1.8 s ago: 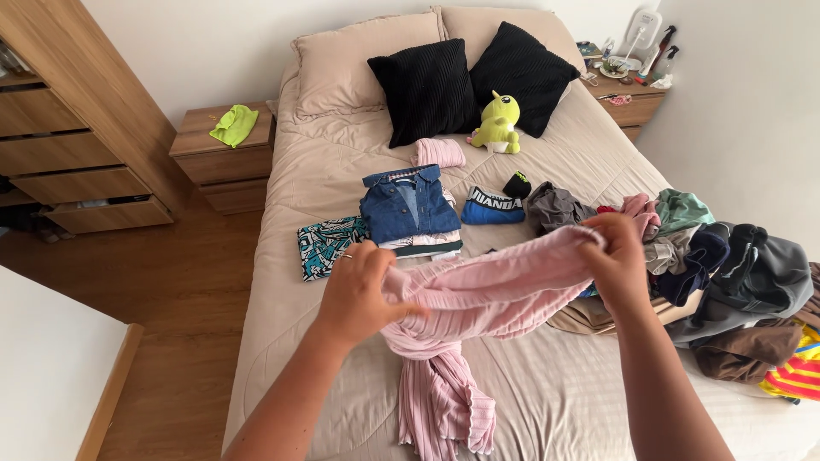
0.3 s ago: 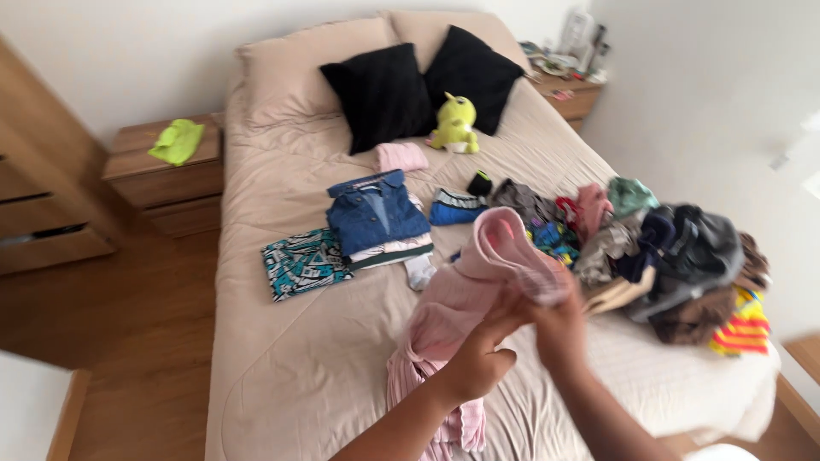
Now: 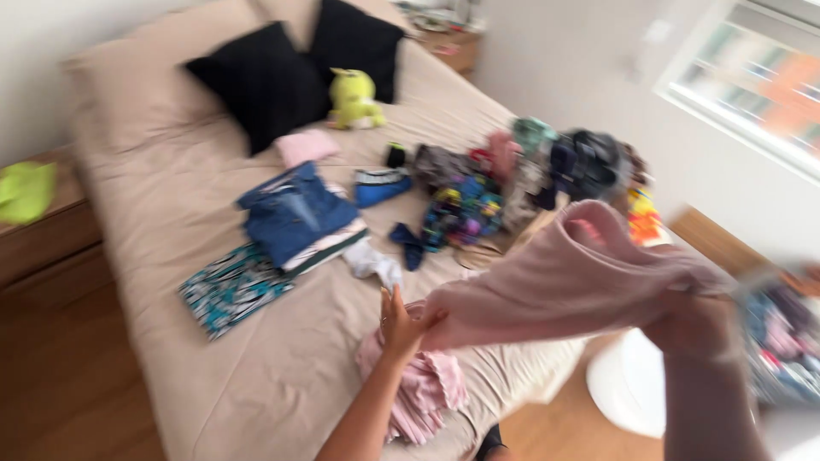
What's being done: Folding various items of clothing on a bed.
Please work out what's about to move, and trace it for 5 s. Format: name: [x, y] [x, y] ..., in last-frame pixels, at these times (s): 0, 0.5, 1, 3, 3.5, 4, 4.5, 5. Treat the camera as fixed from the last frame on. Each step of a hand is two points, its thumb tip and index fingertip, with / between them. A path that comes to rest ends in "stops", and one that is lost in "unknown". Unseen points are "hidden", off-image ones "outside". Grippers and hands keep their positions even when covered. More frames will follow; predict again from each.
pink ribbed pants: [538, 297] outside outside outside [598, 412] [420, 325] [369, 379] [369, 338]
left hand: [441, 308]/[415, 291] [633, 404]/[680, 421] outside unknown
right hand: [667, 293]/[650, 266] outside unknown

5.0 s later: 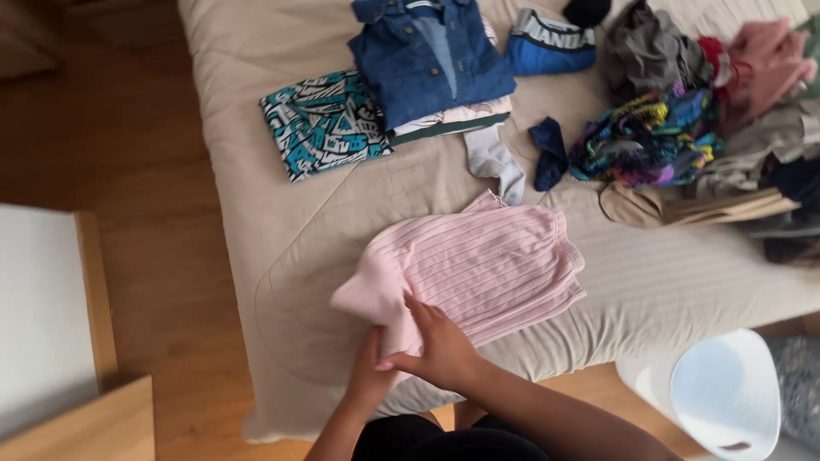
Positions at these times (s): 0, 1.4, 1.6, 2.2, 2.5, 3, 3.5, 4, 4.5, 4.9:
pink ribbed pants: [468, 275] [460, 283] [460, 290] [385, 291] [388, 299] [395, 278] [401, 293] [409, 297] [404, 294] [393, 308]
left hand: [403, 350]/[389, 323] [581, 338]/[577, 333] [559, 332]/[547, 324] [363, 328]/[325, 337] [331, 293]/[321, 289] [339, 304]/[334, 284] [425, 341]/[413, 321] [378, 319]/[369, 309] [374, 306]/[359, 310] [408, 299]/[417, 294]
right hand: [387, 358]/[405, 291] [555, 220]/[548, 197] [532, 209]/[518, 185] [399, 272]/[402, 235] [428, 269]/[435, 262] [450, 274]/[438, 262] [466, 285]/[463, 273] [429, 286]/[447, 271] [394, 370]/[386, 314] [399, 323]/[412, 296]

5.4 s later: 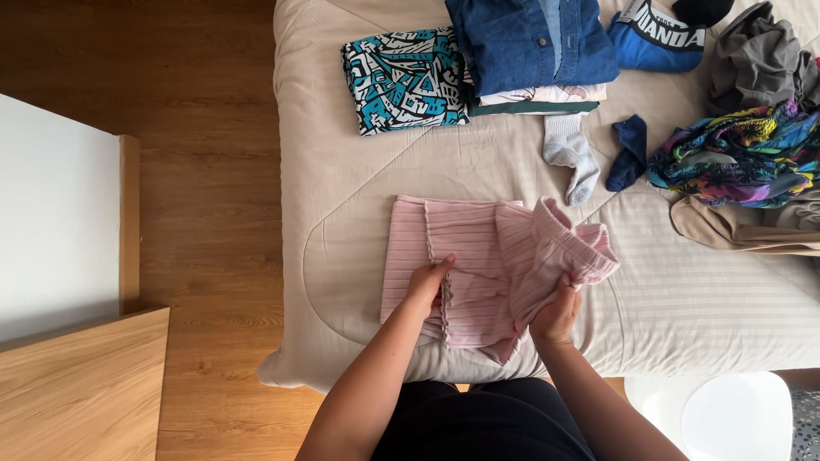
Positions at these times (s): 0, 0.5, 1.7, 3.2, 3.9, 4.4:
pink ribbed pants: [493, 275] [517, 273] [487, 278] [512, 275] [485, 269] [545, 258]
left hand: [453, 257]/[451, 271] [414, 251]/[409, 241] [223, 273]/[214, 271] [289, 288]/[288, 280] [257, 281]/[226, 276] [405, 300]/[400, 267]
right hand: [568, 276]/[558, 256] [664, 308]/[649, 287] [621, 323]/[607, 326] [495, 295]/[508, 259] [509, 296]/[523, 262] [485, 297]/[495, 268]

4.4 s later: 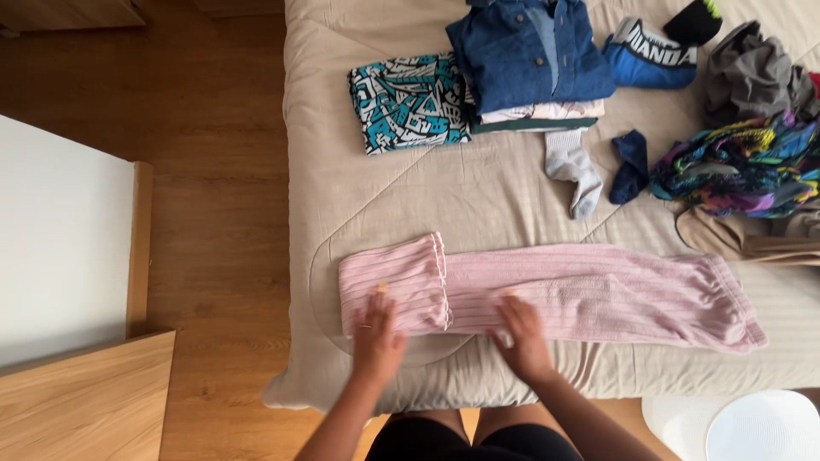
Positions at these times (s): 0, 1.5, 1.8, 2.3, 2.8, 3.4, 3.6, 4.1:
pink ribbed pants: [545, 292] [636, 307] [660, 307] [765, 317] [759, 305] [805, 300] [810, 299] [779, 277]
left hand: [407, 335]/[402, 302] [499, 296]/[480, 286] [517, 300]/[505, 297] [687, 306]/[654, 285] [658, 314]/[635, 288] [723, 325]/[688, 288] [715, 307]/[696, 258] [692, 277]/[656, 264]
right hand: [487, 332]/[496, 302] [566, 344]/[570, 343] [551, 347]/[551, 301] [678, 342]/[665, 342] [697, 316]/[673, 297] [711, 324]/[696, 313] [716, 319]/[694, 311] [727, 326]/[673, 322]

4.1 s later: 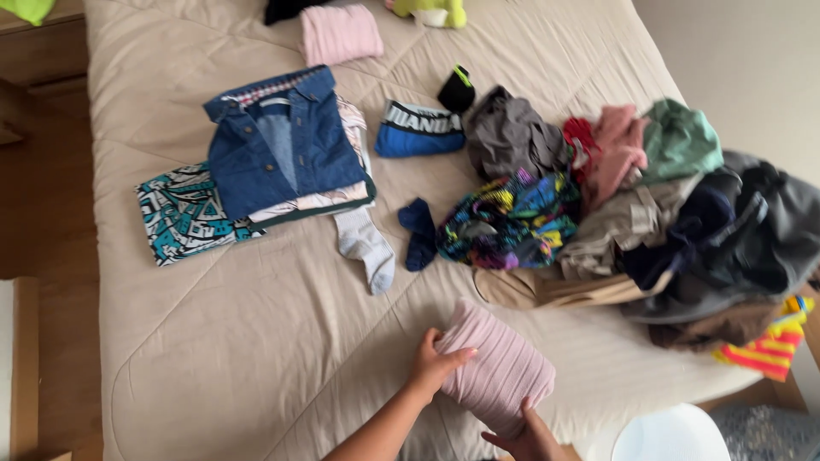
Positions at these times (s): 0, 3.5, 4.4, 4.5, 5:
pink ribbed pants: [497, 365] [420, 44] stops
multicolored palm-print shorts: [509, 222] [509, 222] [521, 239] [514, 250] [428, 373]
right hand: [531, 391]/[500, 385] [603, 303]/[606, 295] [522, 307]/[513, 296] [540, 260]/[535, 260] [499, 311]/[551, 237]

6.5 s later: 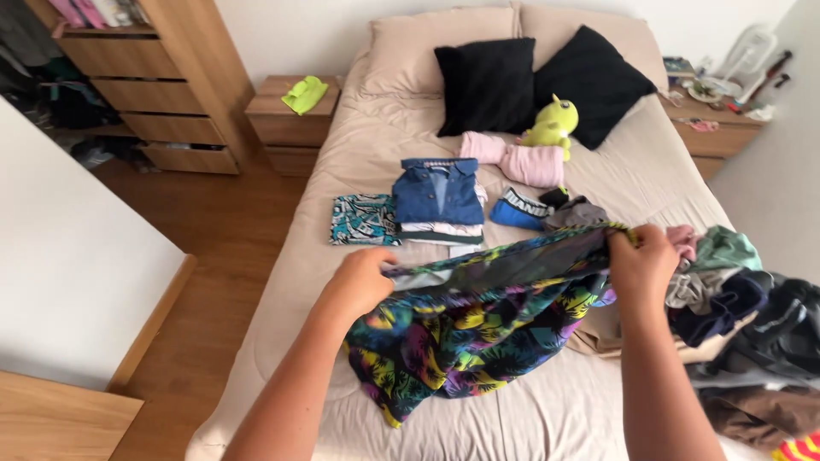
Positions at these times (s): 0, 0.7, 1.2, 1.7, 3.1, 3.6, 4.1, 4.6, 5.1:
multicolored palm-print shorts: [474, 320] [457, 352] [478, 341] [477, 359] [502, 391] [503, 392] [488, 349] [496, 359] [469, 351]
left hand: [382, 281]/[394, 260] [474, 274]/[476, 272] [476, 288]/[486, 291] [552, 402]/[559, 390] [544, 374]/[538, 356] [463, 310]/[472, 306] [500, 318]/[508, 314] [499, 367]/[502, 357] [451, 342]/[461, 341]
right hand: [613, 230]/[628, 236] [504, 361]/[509, 336] [561, 334]/[564, 329] [437, 423]/[434, 407] [609, 455]/[597, 407] outside [616, 365]/[611, 333] [486, 363]/[470, 341] [515, 372]/[501, 329]

